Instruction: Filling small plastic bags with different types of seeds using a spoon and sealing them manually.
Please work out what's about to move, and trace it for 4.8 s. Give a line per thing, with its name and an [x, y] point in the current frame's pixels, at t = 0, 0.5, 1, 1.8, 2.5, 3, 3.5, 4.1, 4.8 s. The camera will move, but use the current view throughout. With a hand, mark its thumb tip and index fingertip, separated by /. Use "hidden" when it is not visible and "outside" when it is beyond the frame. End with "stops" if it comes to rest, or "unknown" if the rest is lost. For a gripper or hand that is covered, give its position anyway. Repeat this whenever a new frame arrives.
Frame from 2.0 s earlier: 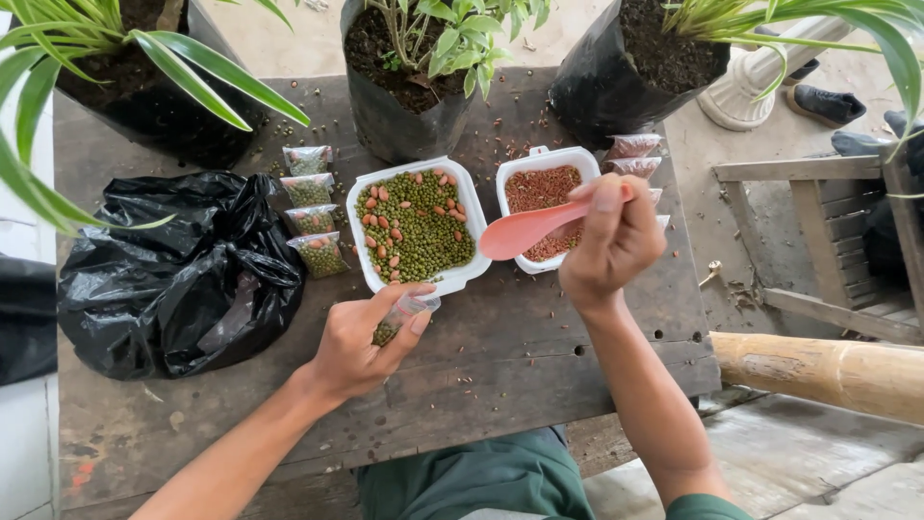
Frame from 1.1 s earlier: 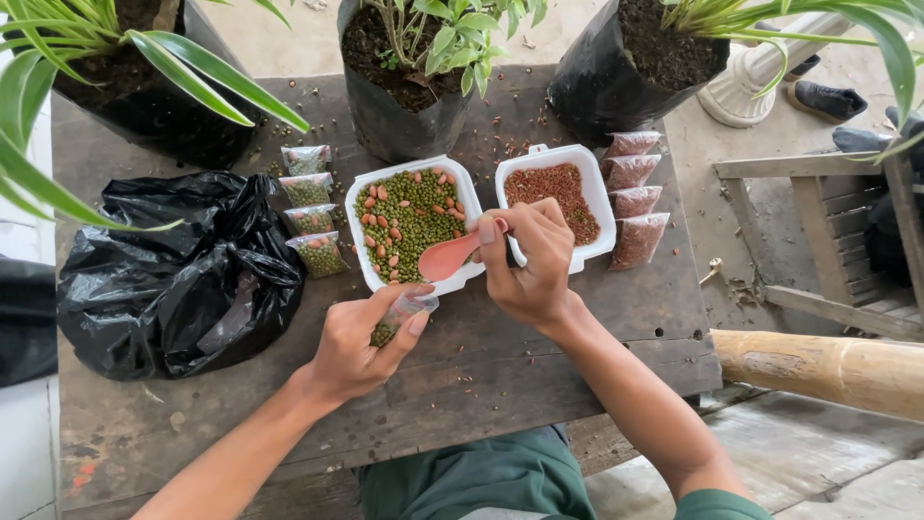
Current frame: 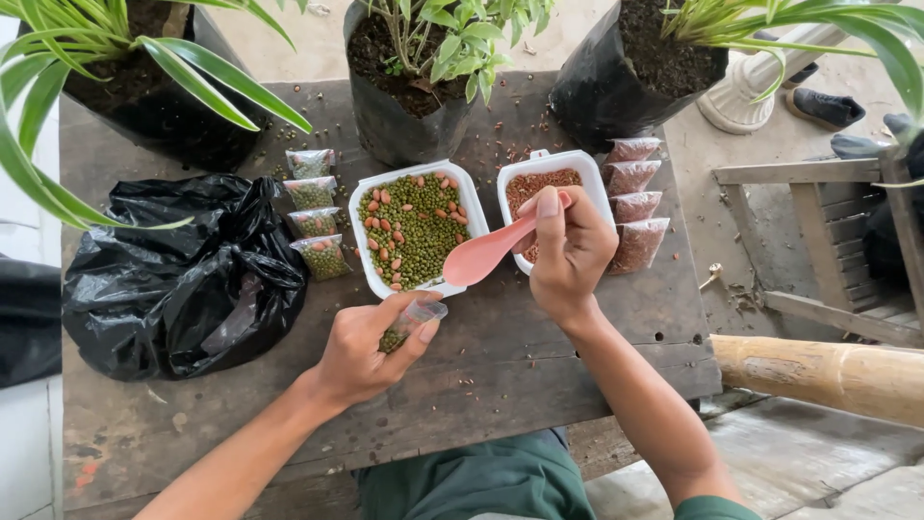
pink plastic spoon: [498, 243] [459, 242] [485, 250] [437, 309] [491, 220] [494, 210] [482, 225] [472, 230] [489, 240]
small zip bag of green beans: [407, 326] [403, 322] [406, 320] [403, 329] [375, 296] [427, 343] [430, 342] [431, 344] [422, 335]
left hand: [432, 321]/[437, 301] [429, 318]/[433, 298] [435, 316]/[430, 296] [434, 321]/[439, 296] [354, 261]/[429, 267] [443, 354]/[456, 316] [454, 357]/[454, 315] [456, 356]/[454, 318] [451, 342]/[447, 309]
right hand: [553, 196]/[523, 219] [478, 213]/[470, 230] [528, 197]/[503, 221] [465, 311]/[448, 300] [518, 199]/[523, 211] [519, 183]/[521, 203] [502, 195]/[498, 211] [485, 204]/[488, 216] [521, 186]/[506, 208]

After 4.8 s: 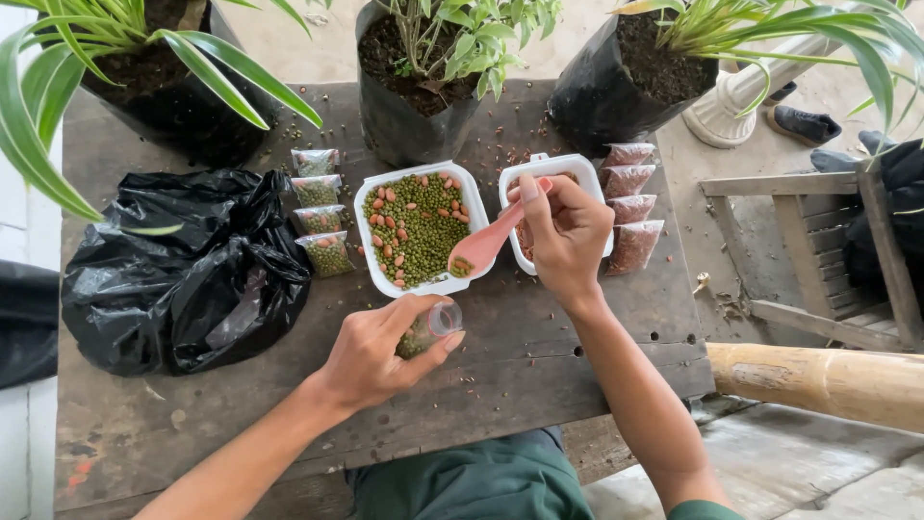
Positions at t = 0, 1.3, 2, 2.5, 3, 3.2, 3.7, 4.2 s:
pink plastic spoon: [494, 234] [461, 287] [501, 227] [485, 205] [457, 194] [457, 210] [460, 226] [483, 223]
small zip bag of green beans: [427, 328] [428, 318] [439, 310] [439, 314] [431, 325] [435, 328] [432, 322] [426, 319]
left hand: [456, 335]/[451, 302] [453, 341]/[451, 276] [459, 345]/[448, 270] [458, 342]/[461, 293] [455, 336]/[462, 310] [456, 345]/[461, 311] [453, 333]/[457, 319] [449, 329]/[451, 313]
right hand: [525, 181]/[510, 203] [484, 290]/[468, 275] [556, 192]/[529, 207] [504, 191]/[501, 187] [476, 198]/[475, 196] [480, 203]/[477, 206] [477, 202]/[478, 211] [519, 182]/[505, 204]

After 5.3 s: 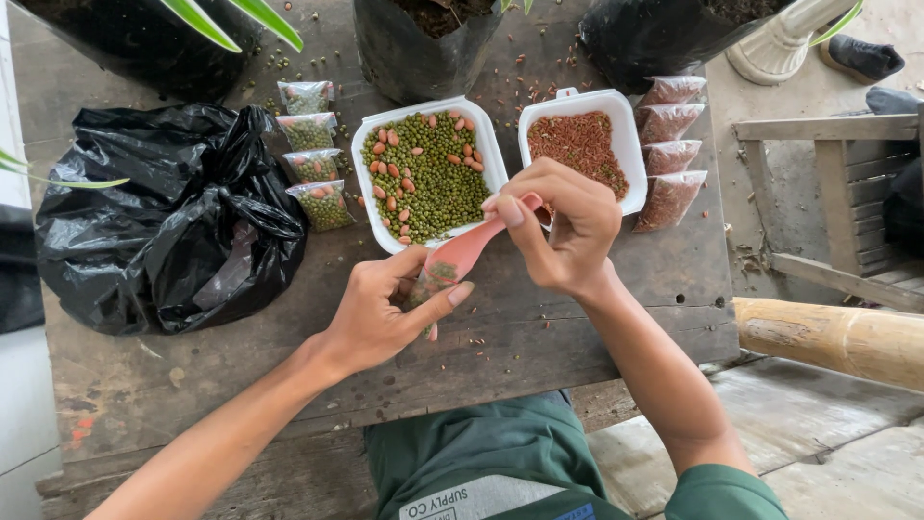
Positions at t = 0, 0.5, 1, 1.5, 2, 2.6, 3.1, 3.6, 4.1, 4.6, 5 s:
pink plastic spoon: [479, 238] [486, 243] [525, 212] [526, 175] [519, 170] [512, 171] [501, 168] [501, 173] [503, 195] [471, 237] [471, 266]
small zip bag of green beans: [430, 285] [445, 290] [453, 278] [455, 281] [432, 275] [411, 268] [370, 239] [392, 263] [419, 279] [423, 285] [429, 293]
left hand: [456, 290]/[453, 280] [466, 323]/[472, 263] [462, 300]/[456, 244] [451, 282]/[458, 261] [443, 269]/[449, 247] [442, 269]/[438, 250] [364, 221]/[382, 215] [428, 266]/[416, 245] [455, 280]/[441, 263] [463, 281]/[440, 263] [452, 311]/[462, 248]
right hand: [495, 194]/[491, 214] [528, 233]/[507, 224] [596, 187]/[560, 182] [584, 130]/[562, 141] [565, 128]/[552, 146] [551, 127]/[539, 153] [527, 129]/[533, 153] [540, 123]/[526, 151] [540, 138]/[521, 166] [493, 177]/[492, 205] [500, 275]/[493, 257]

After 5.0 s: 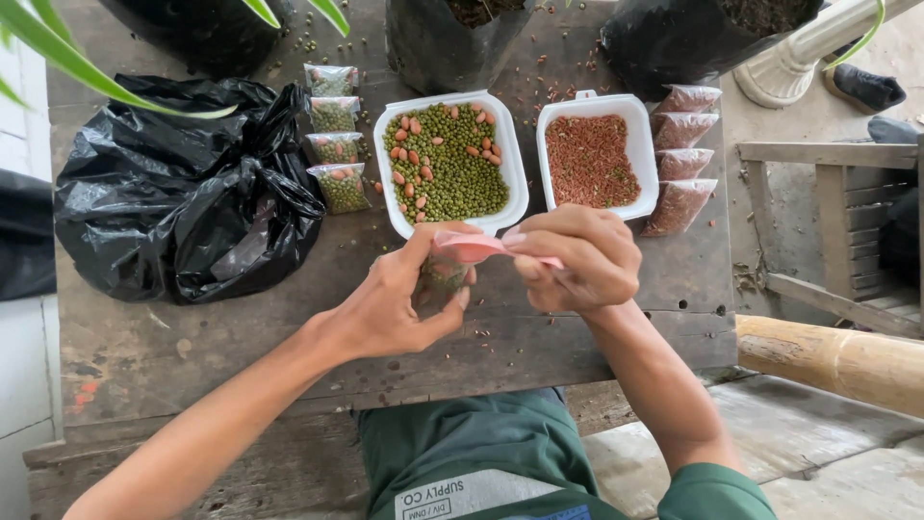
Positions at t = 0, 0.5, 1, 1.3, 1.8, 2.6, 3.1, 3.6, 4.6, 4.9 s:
pink plastic spoon: [488, 248] [574, 146] [574, 104] [552, 98] [515, 91] [532, 100] [535, 130] [507, 158] [539, 89] [581, 54]
small zip bag of green beans: [440, 277] [473, 255] [492, 144] [390, 133] [399, 174] [428, 204] [444, 220] [445, 221] [462, 141] [456, 151]
left hand: [461, 297]/[477, 235] [480, 277]/[495, 221] [524, 200]/[529, 118] [421, 147]/[423, 111] [421, 179]/[417, 150] [457, 219]/[440, 182] [479, 234]/[463, 206] [483, 229]/[463, 221] [491, 148]/[486, 124] [510, 194]/[488, 122]
right hand: [517, 257]/[509, 242] [623, 118]/[604, 123] [566, 69]/[566, 78] [579, 84]/[576, 87] [537, 86]/[528, 83] [556, 62]/[557, 77] [569, 92]/[562, 106] [539, 140]/[543, 146] [580, 109]/[570, 95] [620, 29]/[618, 28]

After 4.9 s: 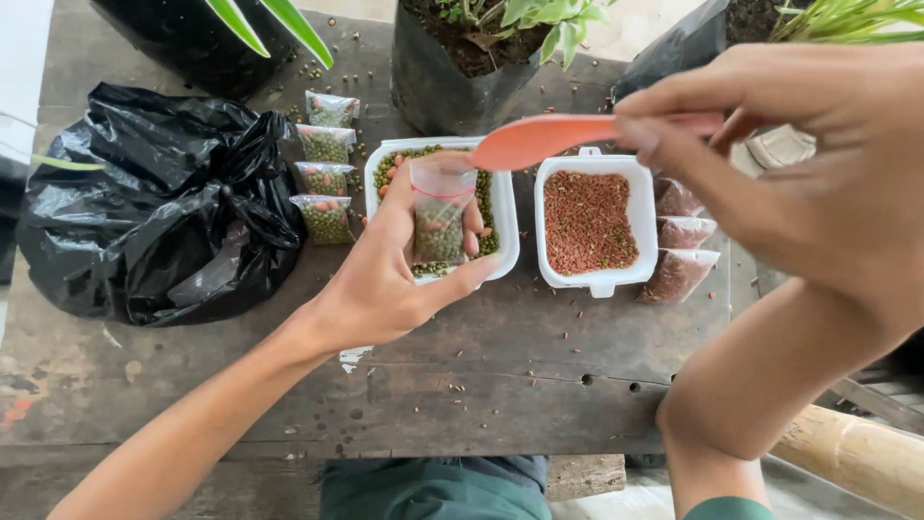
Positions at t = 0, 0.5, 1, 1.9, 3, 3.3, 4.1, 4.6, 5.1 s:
pink plastic spoon: [577, 131] [504, 166] [494, 185] [519, 167] [526, 163] [468, 194] [459, 195] stops
small zip bag of green beans: [439, 211] [407, 211] [397, 200] [432, 250] [405, 218] [405, 229] [473, 250] [504, 260] [486, 332]
left hand: [492, 262]/[477, 185] [446, 212]/[439, 158] [446, 210]/[432, 178] [483, 268]/[475, 231] [373, 181]/[474, 163] [375, 210]/[450, 145] [442, 275]/[504, 208] [502, 303]/[496, 226] [436, 287]/[463, 228]
right hand: [621, 112]/[619, 110] [527, 144]/[526, 147] [506, 162]/[499, 171] [557, 140]/[559, 145] [550, 162]/[556, 161] [480, 197]/[480, 187] [484, 279]/[468, 272] [539, 242]/[525, 247] [504, 352]/[494, 341]

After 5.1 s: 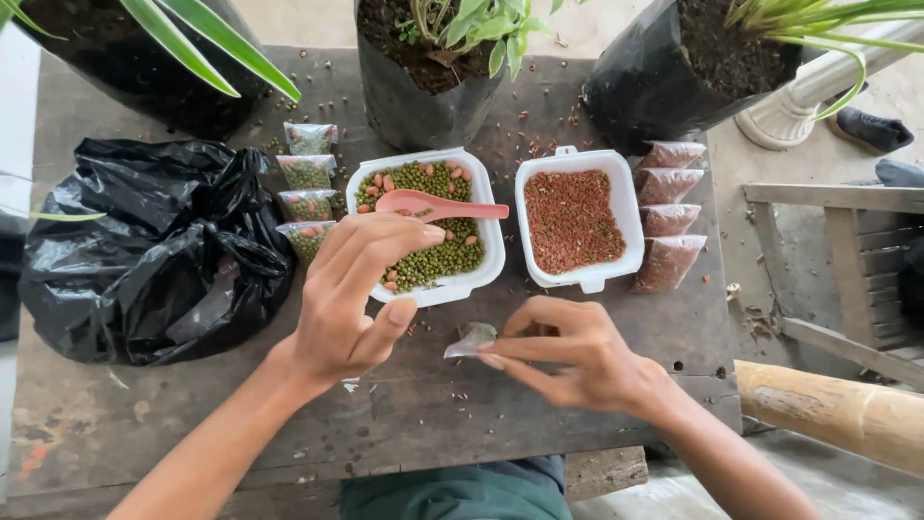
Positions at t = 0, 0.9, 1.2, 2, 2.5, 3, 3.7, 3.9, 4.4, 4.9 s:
small zip bag of green beans: [472, 341] [486, 316] [490, 335] [480, 332] [479, 333] [475, 330] [472, 336] [472, 335] [482, 330] [488, 340]
left hand: [406, 303]/[433, 242] [453, 313]/[482, 294] [479, 330]/[486, 330] [467, 333]/[481, 328] [458, 328]/[475, 328] [457, 341]/[464, 322] [462, 344]/[457, 337] [460, 343]/[457, 338] [462, 343]/[451, 345] [461, 343]/[452, 350]
right hand: [491, 359]/[481, 349] [514, 279]/[501, 290] [500, 319]/[492, 319] [489, 326]/[484, 323] [488, 322]/[480, 322] [498, 327]/[480, 314] [496, 323]/[480, 321] [496, 321]/[489, 321] [502, 322]/[493, 317] [505, 321]/[490, 318]

